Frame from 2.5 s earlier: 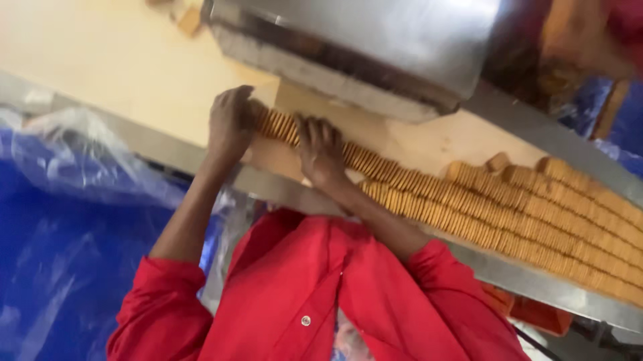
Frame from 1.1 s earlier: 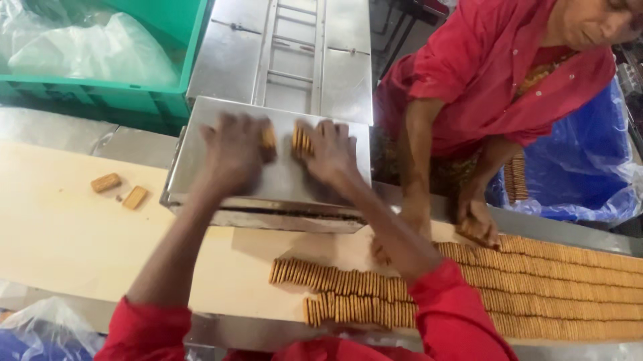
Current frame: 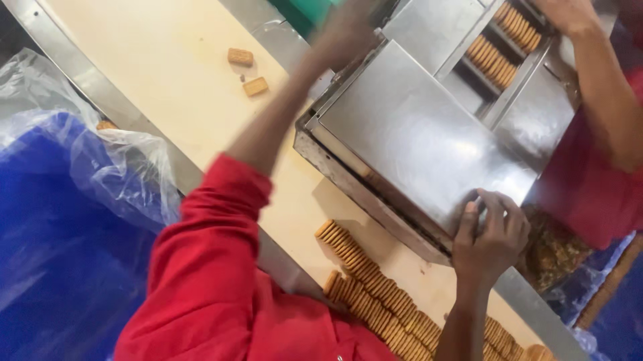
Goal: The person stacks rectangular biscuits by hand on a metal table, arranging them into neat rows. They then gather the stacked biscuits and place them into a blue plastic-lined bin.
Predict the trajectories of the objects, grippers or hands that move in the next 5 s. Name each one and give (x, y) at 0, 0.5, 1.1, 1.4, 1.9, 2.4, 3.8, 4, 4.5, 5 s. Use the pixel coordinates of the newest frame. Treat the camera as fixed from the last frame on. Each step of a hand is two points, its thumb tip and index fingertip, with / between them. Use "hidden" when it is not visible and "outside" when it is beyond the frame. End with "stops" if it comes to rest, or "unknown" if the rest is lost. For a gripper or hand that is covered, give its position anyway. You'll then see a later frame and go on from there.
stack of biscuits: (362, 304) (362, 304) (362, 304) (351, 287) (341, 285) (441, 226) hidden hidden hidden hidden
stack of biscuits: (352, 253) (352, 253) (352, 253) (352, 253) (352, 253) (352, 253) (352, 253) (322, 220) (328, 228) (449, 130)
small clump of biscuits: hidden (214, 98) (302, 233) hidden hidden hidden hidden hidden hidden hidden
left hand: (368, 42)/(365, 21) (215, 100)/(217, 80) (299, 240)/(315, 233) (304, 267)/(327, 248) (307, 277)/(326, 256) (398, 220)/(428, 183) (356, 173)/(355, 166) (305, 206)/(316, 179) (305, 231)/(318, 201) (418, 137)/(440, 100)
right hand: (473, 203)/(481, 196) (480, 202)/(487, 200) (445, 273)/(462, 266) (360, 311)/(377, 293) (352, 315)/(367, 288) (416, 235)/(454, 200) (422, 219)/(432, 202) (337, 259)/(356, 232) (332, 244)/(348, 214) (445, 141)/(468, 108)

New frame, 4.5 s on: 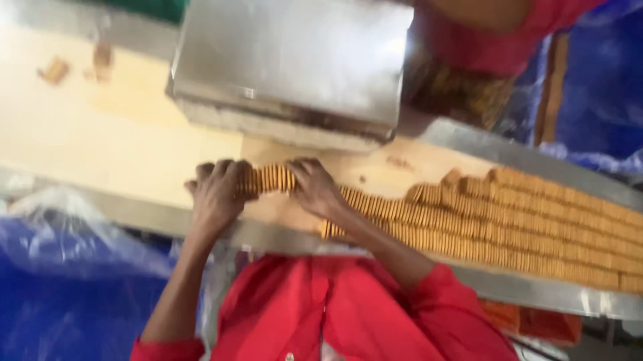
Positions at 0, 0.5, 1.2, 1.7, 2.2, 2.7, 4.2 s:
stack of biscuits: (269, 178) (307, 31) outside hidden hidden hidden hidden
stack of biscuits: (352, 229) (352, 229) (352, 229) (352, 229) (341, 220) (344, 226) hidden
left hand: (254, 193)/(248, 161) (293, 55)/(288, 11) outside unknown
right hand: (288, 193)/(285, 160) (319, 46)/(319, 6) (342, 50)/(344, 27) (360, 156)/(363, 154) (358, 239)/(362, 213) (365, 236)/(357, 208) (329, 188)/(332, 160)

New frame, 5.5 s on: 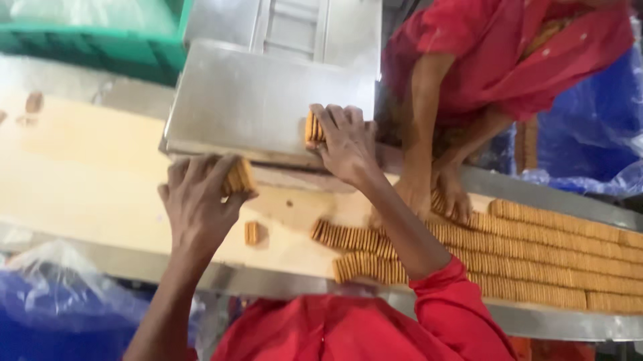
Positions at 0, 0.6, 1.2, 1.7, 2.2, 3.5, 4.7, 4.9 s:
stack of biscuits: (239, 176) (253, 61) hidden hidden hidden hidden hidden hidden
stack of biscuits: (370, 268) (370, 268) (370, 268) (370, 268) (370, 268) (321, 172) hidden hidden
stack of biscuits: (350, 238) (350, 238) (350, 238) (350, 238) (327, 226) (297, 224) stops
small clump of biscuits: (252, 234) (252, 234) (252, 234) (235, 220) hidden hidden hidden hidden
left hand: (253, 193)/(237, 159) (260, 80)/(246, 46) unknown
right hand: (312, 145)/(313, 105) (272, 52)/(280, 23) (331, 136)/(333, 113) (356, 183)/(357, 173) (394, 246)/(393, 237) (327, 197)/(329, 159) (324, 212)/(329, 192) (317, 244)/(321, 214)

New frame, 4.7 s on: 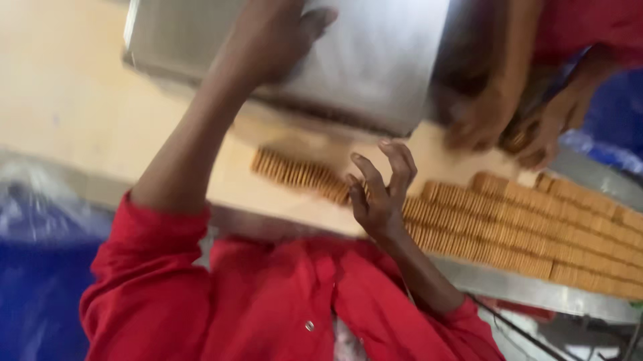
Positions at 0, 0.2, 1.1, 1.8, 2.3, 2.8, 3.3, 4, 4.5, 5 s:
stack of biscuits: (296, 172) (296, 172) (290, 181) outside outside hidden hidden hidden hidden hidden
stack of biscuits: (437, 242) (437, 242) (437, 242) (437, 242) (437, 242) (437, 242) (403, 236) (356, 231) (369, 150) outside
left hand: (319, 45)/(309, 29) (278, 141)/(276, 121) (275, 200)/(274, 172) outside outside (283, 104)/(282, 97) (339, 232)/(357, 205) (335, 238)/(341, 207) (356, 176)/(370, 128) outside
right hand: (349, 173)/(360, 150) (331, 197)/(342, 165) (298, 196)/(299, 156) outside outside (377, 163)/(384, 138) (444, 239)/(450, 227) (372, 251)/(379, 221) (374, 175)/(392, 132) outside

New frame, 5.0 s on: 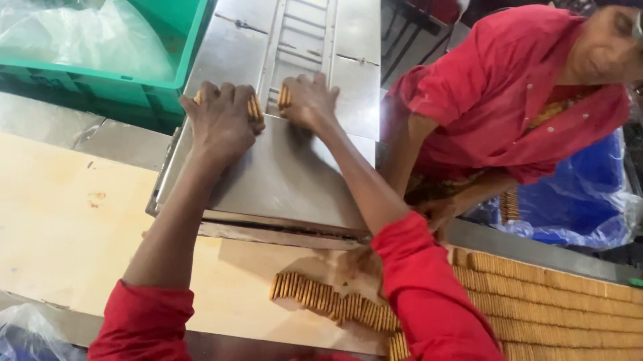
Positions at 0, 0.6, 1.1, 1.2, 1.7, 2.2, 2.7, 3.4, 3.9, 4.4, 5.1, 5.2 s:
stack of biscuits: (268, 102) (306, 101) hidden hidden hidden hidden hidden hidden hidden hidden hidden hidden
stack of biscuits: (321, 299) (321, 299) (321, 299) (321, 299) (317, 290) (297, 296) (281, 304) (301, 238) (291, 139) (291, 161) (283, 117) (272, 90)
left hand: (260, 127)/(248, 96) (318, 61)/(335, 19) unknown
right hand: (280, 115)/(285, 88) (321, 195)/(328, 172) (343, 212)/(339, 201) (358, 240)/(357, 229) (387, 316)/(393, 293) (323, 326)/(331, 289) (302, 328)/(297, 286) (311, 265)/(310, 222) (298, 168)/(300, 123) (298, 187)/(300, 140) (299, 139)/(301, 103) (289, 116)/(295, 83)

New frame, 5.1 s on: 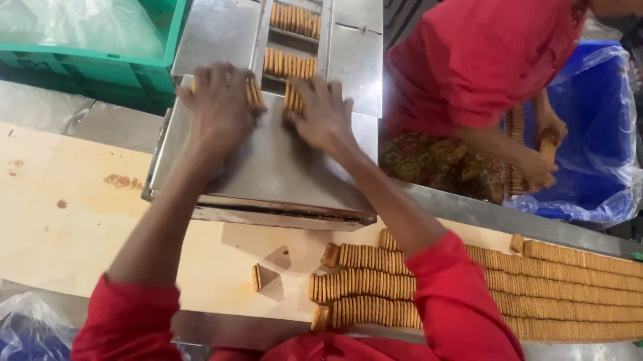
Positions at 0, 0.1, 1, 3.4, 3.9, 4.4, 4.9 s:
stack of biscuits: (271, 95) (258, 66) (262, 62) hidden hidden hidden hidden
left hand: (265, 111)/(250, 74) (256, 86)/(240, 57) (255, 80)/(259, 47) (129, 357)/outside outside (100, 354)/outside (303, 308)/(304, 269)
right hand: (288, 118)/(289, 80) (278, 94)/(282, 59) (259, 79)/(274, 57) unknown

